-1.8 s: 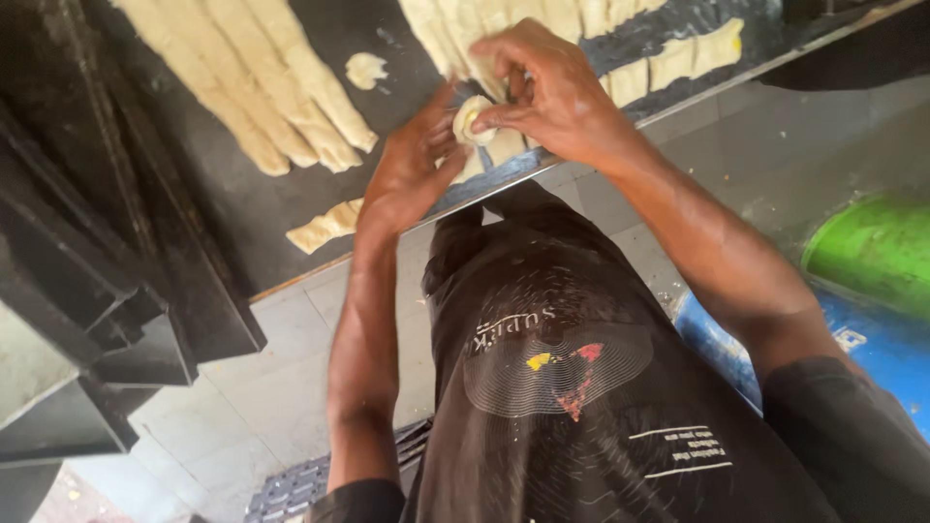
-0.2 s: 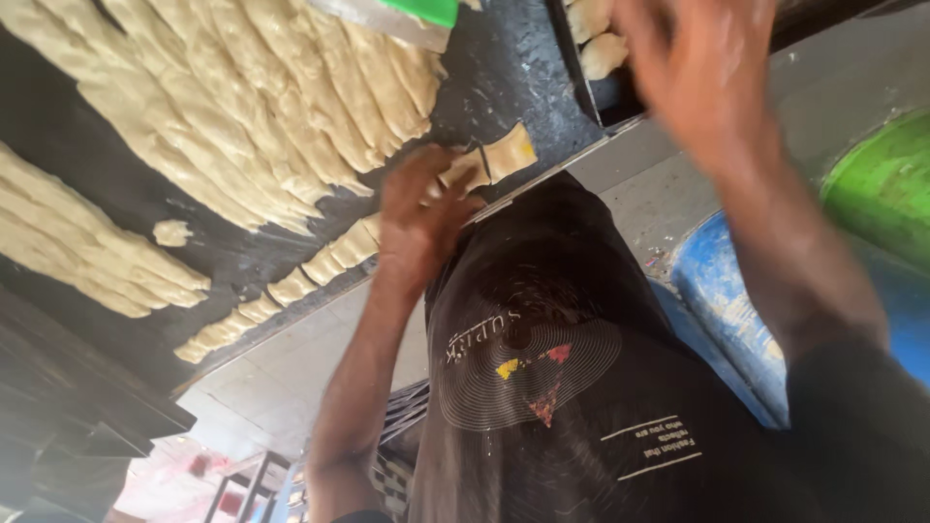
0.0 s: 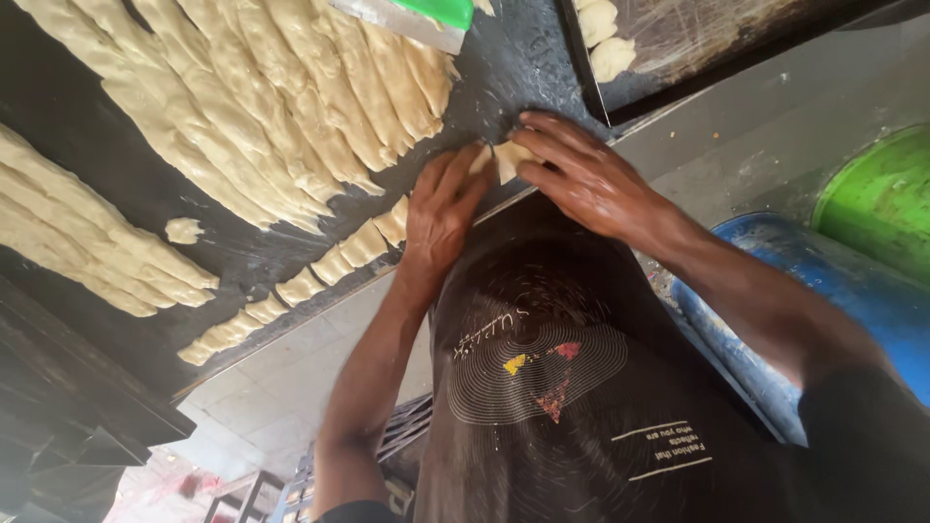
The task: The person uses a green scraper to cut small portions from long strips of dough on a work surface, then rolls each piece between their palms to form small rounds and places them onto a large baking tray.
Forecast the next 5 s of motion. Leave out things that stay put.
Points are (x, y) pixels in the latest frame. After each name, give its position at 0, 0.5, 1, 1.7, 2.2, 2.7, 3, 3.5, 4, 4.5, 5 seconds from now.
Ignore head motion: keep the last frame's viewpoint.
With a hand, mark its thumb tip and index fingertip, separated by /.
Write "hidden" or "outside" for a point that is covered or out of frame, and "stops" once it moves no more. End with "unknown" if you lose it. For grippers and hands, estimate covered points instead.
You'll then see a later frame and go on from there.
small dough piece: (511, 157) (521, 156) (532, 155) (490, 236) (558, 182) hidden hidden hidden hidden hidden hidden
small dough piece: (481, 158) (536, 45) (563, 95) (563, 95) (563, 95) (563, 95) (489, 102) (366, 319) (416, 392) (572, 229) hidden
small dough piece: (521, 197) (521, 197) (521, 197) (521, 197) (521, 197) (521, 197) (442, 178) (436, 191) (430, 205) stops
left hand: (475, 183)/(491, 157) (530, 40)/outside (524, 150)/(512, 85) (503, 219)/(496, 190) (518, 187)/(537, 148) (460, 191)/(461, 167) (439, 168)/(442, 147) (446, 217)/(419, 158) (478, 237)/(468, 207) (511, 182)/(522, 148) (388, 179)/(390, 175)
right hand: (539, 169)/(528, 160) (535, 107)/(521, 88) (546, 132)/(545, 100) (521, 205)/(511, 181) (543, 184)/(543, 161) unknown

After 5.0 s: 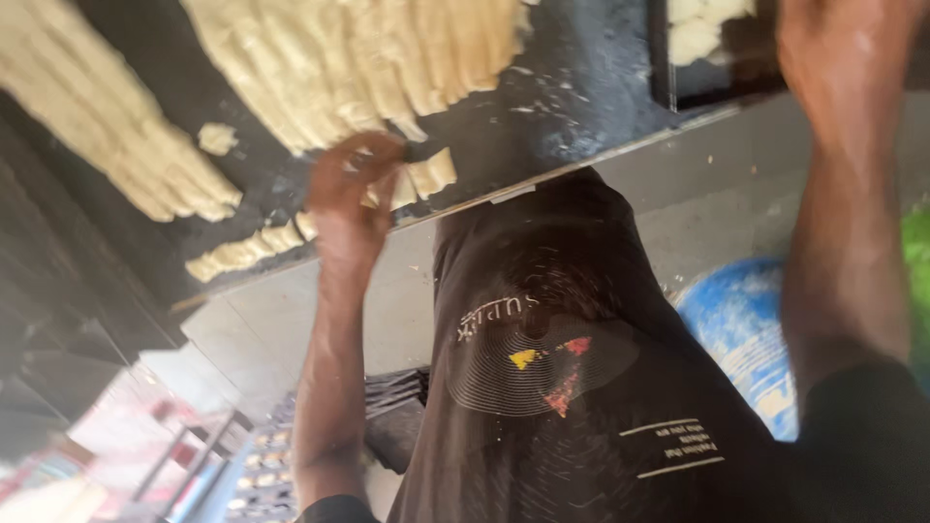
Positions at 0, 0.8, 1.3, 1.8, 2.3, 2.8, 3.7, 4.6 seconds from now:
small dough piece: (432, 173) (374, 203) (371, 234) (440, 254) (501, 199) hidden hidden hidden
small dough piece: (401, 187) (401, 187) (401, 187) (401, 187) (401, 187) (401, 187) hidden (405, 209)
small dough piece: hidden hidden hidden hidden hidden hidden (288, 137) (403, 144)
left hand: (402, 153)/(405, 150) (391, 179)/(384, 151) (416, 203)/(408, 148) (465, 235)/(462, 201) (483, 193)/(505, 157) (335, 176)/(326, 152) (304, 147)/(285, 109) (444, 194)/(450, 146)
right hand: outside (432, 35)/(427, 21) (423, 206)/(416, 185) (482, 220)/(477, 186) (500, 198)/(503, 179) (745, 28)/(747, 14) (368, 161)/(348, 155) (459, 211)/(443, 190)

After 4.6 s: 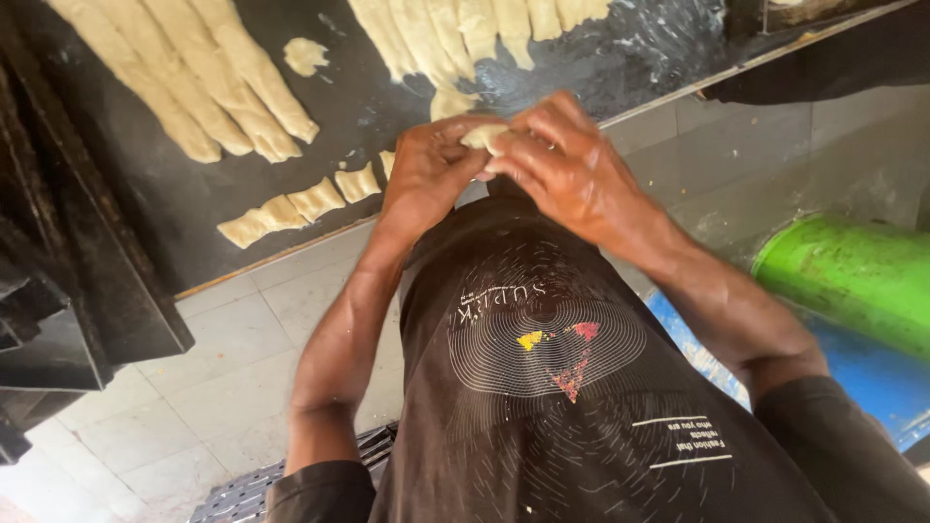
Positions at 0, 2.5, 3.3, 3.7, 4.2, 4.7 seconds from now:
small dough piece: (452, 102) (452, 102) (387, 80) (388, 89) stops
small dough piece: (388, 164) (319, 126) (433, 123) (460, 139) (449, 139) (436, 102)
left hand: (489, 154)/(495, 110) (331, 132)/(318, 101) (405, 97)/(392, 62) (452, 169)/(449, 90) (442, 177)/(452, 147) (435, 117)/(422, 90)

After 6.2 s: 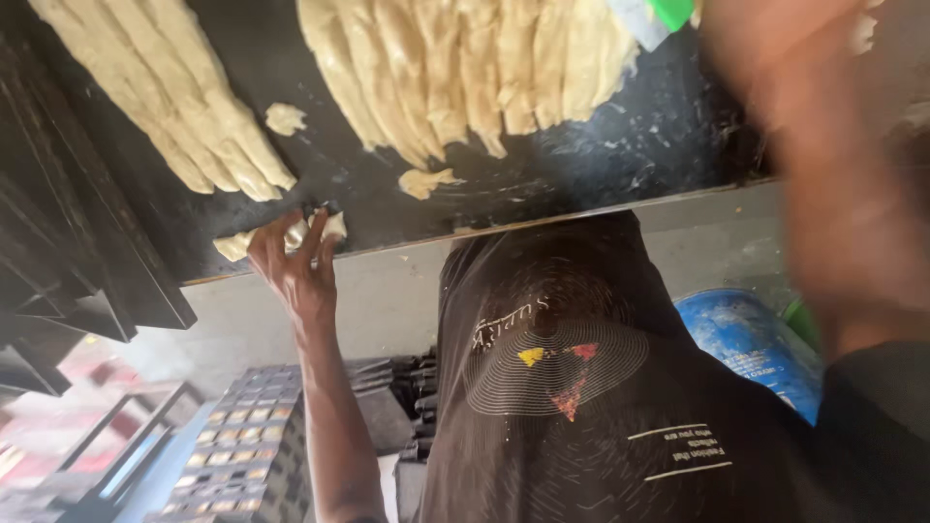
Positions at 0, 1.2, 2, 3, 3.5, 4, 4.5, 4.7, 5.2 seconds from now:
small dough piece: (426, 182) (616, 109) hidden hidden hidden hidden hidden hidden hidden
small dough piece: (331, 227) (431, 228) (486, 230) hidden hidden hidden hidden hidden hidden
small dough piece: (325, 255) (325, 255) (325, 255) (325, 255) (325, 255) (318, 231) (371, 240) (393, 228) (403, 253)
left hand: (341, 234)/(321, 213) (436, 227)/(431, 205) (480, 259)/(487, 231) (443, 145)/(458, 139) (329, 261)/(300, 237) (319, 241)/(303, 214) (371, 241)/(363, 216) (396, 231)/(395, 202) (404, 257)/(412, 226)
right hand: (641, 48)/(642, 17) (605, 83)/(596, 75) (493, 258)/(501, 243) unknown

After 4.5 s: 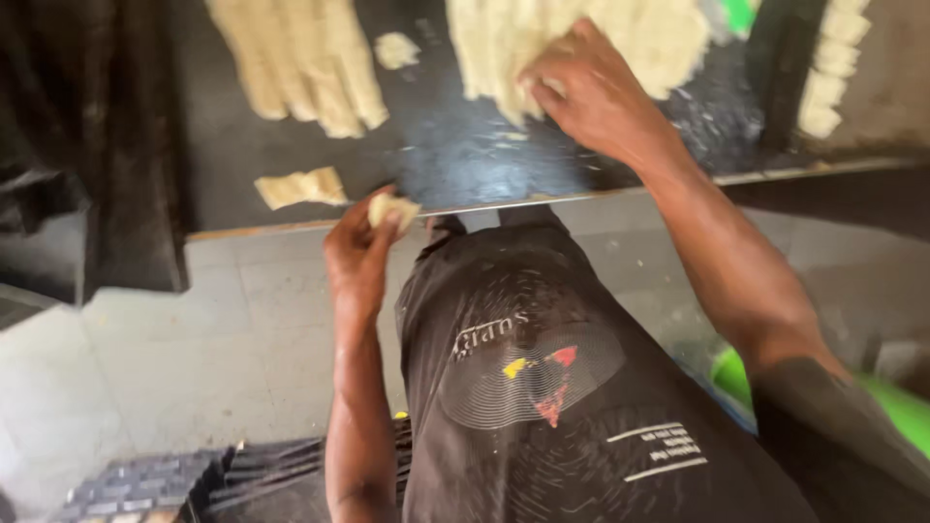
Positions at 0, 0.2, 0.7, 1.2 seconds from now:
small dough piece: (392, 212) (420, 200) (448, 211) (525, 158)
left hand: (395, 211)/(386, 187) (424, 202)/(423, 175) (444, 216)/(459, 182) (501, 183)/(519, 158)
right hand: (519, 81)/(514, 75) (448, 202)/(439, 183) (455, 232)/(451, 204) (518, 216)/(517, 181)

